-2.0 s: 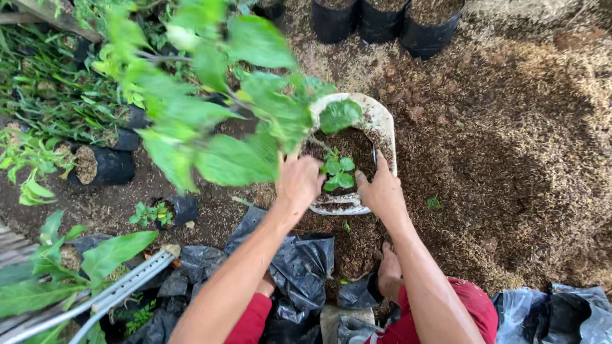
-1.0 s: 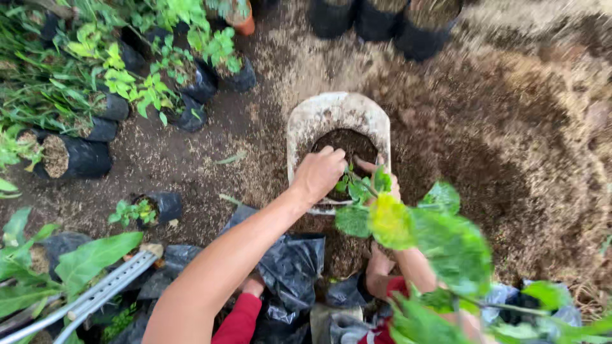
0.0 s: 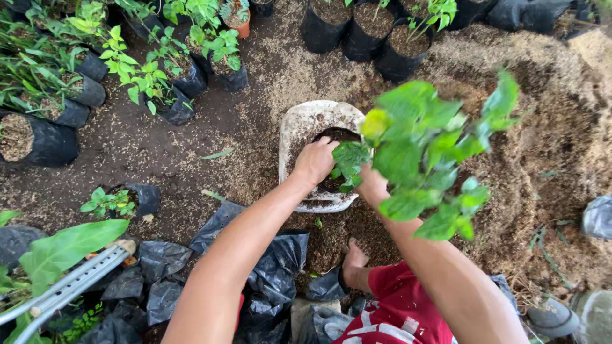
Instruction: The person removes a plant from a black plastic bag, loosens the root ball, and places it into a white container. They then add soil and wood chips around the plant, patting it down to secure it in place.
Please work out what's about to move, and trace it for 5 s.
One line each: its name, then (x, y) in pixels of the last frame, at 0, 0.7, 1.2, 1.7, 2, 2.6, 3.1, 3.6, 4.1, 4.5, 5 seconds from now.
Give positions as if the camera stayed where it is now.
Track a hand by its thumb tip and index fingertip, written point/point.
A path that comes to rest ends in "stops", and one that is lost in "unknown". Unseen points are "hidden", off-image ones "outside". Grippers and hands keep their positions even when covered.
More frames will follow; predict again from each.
leafy plant in black plastic bag: (340, 161) (337, 158) (335, 169) (332, 163) (330, 160) (336, 161) (333, 163) (340, 164) (336, 163) (332, 163) (329, 166)
left hand: (330, 154)/(336, 149) (325, 160)/(326, 161) (304, 145)/(319, 143) (308, 146)/(314, 145) (313, 146)/(317, 145) (324, 152)/(325, 152) (327, 156)/(326, 152) (331, 138)/(336, 136) (329, 150)/(329, 151) (327, 164)/(332, 158) (325, 166)/(327, 163)
right hand: (353, 167)/(370, 156) (346, 166)/(359, 162) (330, 170)/(336, 162) (326, 164)/(328, 155) (329, 160)/(328, 150) (347, 152)/(341, 142) (333, 164)/(334, 154) (337, 166)/(342, 156) (336, 169)/(342, 160) (330, 171)/(338, 162) (344, 182)/(353, 173)

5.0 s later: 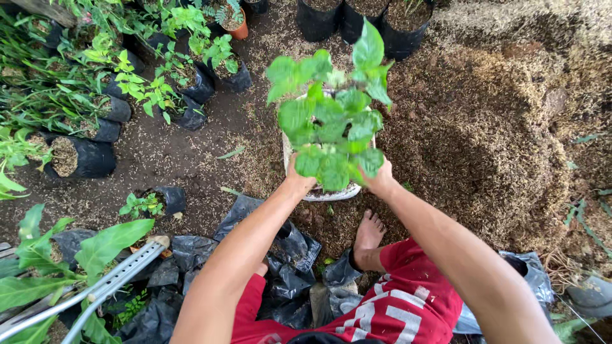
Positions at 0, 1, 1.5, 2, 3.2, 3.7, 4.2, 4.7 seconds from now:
leafy plant in black plastic bag: (331, 151) (325, 152) (324, 152) stops
left hand: (327, 152)/(330, 148) (350, 163)/(349, 158) (338, 172)/(347, 160) (297, 165)/(297, 162) (301, 150)/(300, 143) (301, 172)/(298, 164) (310, 168)/(306, 158) (315, 149)/(310, 138)
right hand: (346, 166)/(356, 156) (367, 152)/(359, 148) (357, 154)/(366, 143) (343, 142)/(350, 130) (339, 150)/(346, 135) (339, 144)/(351, 123) (340, 147)/(352, 131) (341, 147)/(351, 130)

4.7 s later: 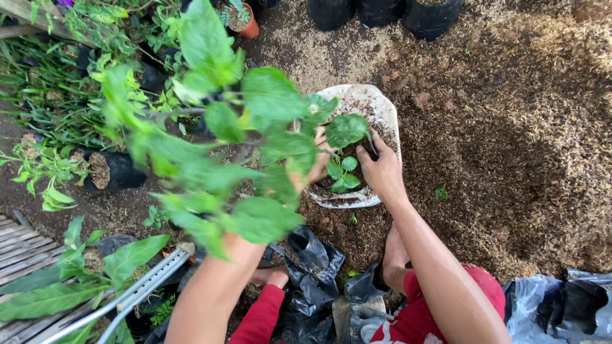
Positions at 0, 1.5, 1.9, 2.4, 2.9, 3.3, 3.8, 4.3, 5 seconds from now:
left hand: (332, 152)/(325, 139) (334, 177)/(326, 154) (336, 179)/(330, 157) (326, 171)/(323, 149) (326, 153)/(329, 131) (332, 144)/(333, 122) (328, 166)/(323, 152) (337, 191)/(337, 178) (363, 172)/(364, 164)
right hand: (360, 151)/(372, 129) (359, 156)/(372, 129) (361, 156)/(372, 137) (356, 170)/(374, 133) (354, 157)/(371, 128) (364, 148)/(367, 136) (363, 152)/(373, 133) (351, 165)/(375, 128) (384, 141)/(366, 144)

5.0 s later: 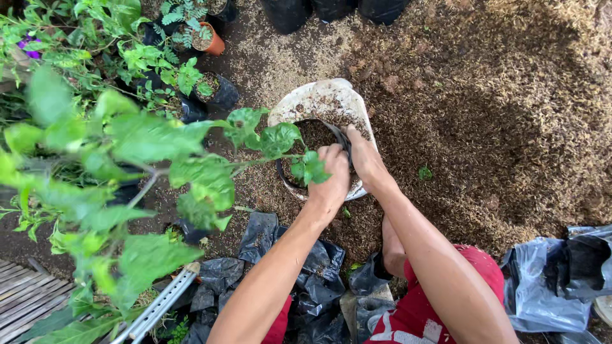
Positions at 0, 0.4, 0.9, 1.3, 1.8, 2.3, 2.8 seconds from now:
left hand: (340, 161)/(340, 153) (335, 160)/(337, 150) (327, 181)/(335, 166) (287, 177)/(288, 173) (291, 154)/(294, 156) (298, 133)/(272, 108) (304, 133)/(291, 107)
right hand: (352, 127)/(339, 133) (349, 128)/(339, 140) (331, 141)/(343, 127) (329, 151)/(341, 119) (332, 151)/(343, 116) stops

